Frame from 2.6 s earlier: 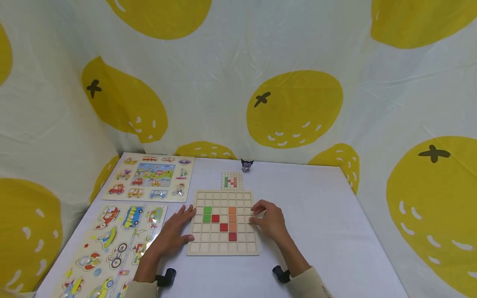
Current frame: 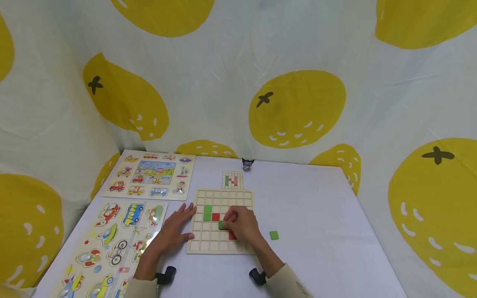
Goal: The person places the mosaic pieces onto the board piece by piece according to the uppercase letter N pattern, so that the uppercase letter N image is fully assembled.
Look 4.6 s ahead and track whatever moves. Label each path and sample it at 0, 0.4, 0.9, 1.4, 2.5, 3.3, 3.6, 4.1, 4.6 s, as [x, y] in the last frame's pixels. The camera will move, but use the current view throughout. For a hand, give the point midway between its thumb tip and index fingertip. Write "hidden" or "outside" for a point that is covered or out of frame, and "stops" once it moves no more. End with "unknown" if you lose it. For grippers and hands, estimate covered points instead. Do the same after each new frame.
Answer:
green square mosaic tile: [222, 224] [209, 226] stops
green square mosaic tile: [274, 235] [274, 235] [274, 235] [274, 235] [274, 235] [266, 235] [255, 235] [231, 237] [213, 236]
right hand: [228, 224] [216, 225] [211, 225] [220, 225] [278, 236] [269, 236] [259, 234] [236, 235] [218, 233]

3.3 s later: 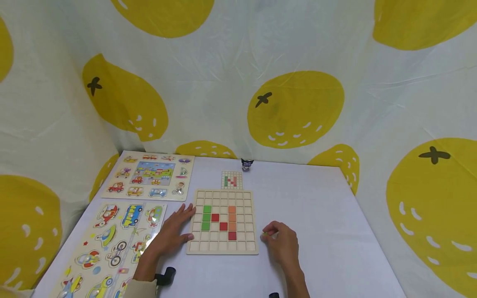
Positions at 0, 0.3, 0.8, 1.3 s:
green square mosaic tile: [265, 235] [255, 235] [231, 237] [213, 236]
right hand: [268, 236] [259, 234] [236, 235] [218, 234]

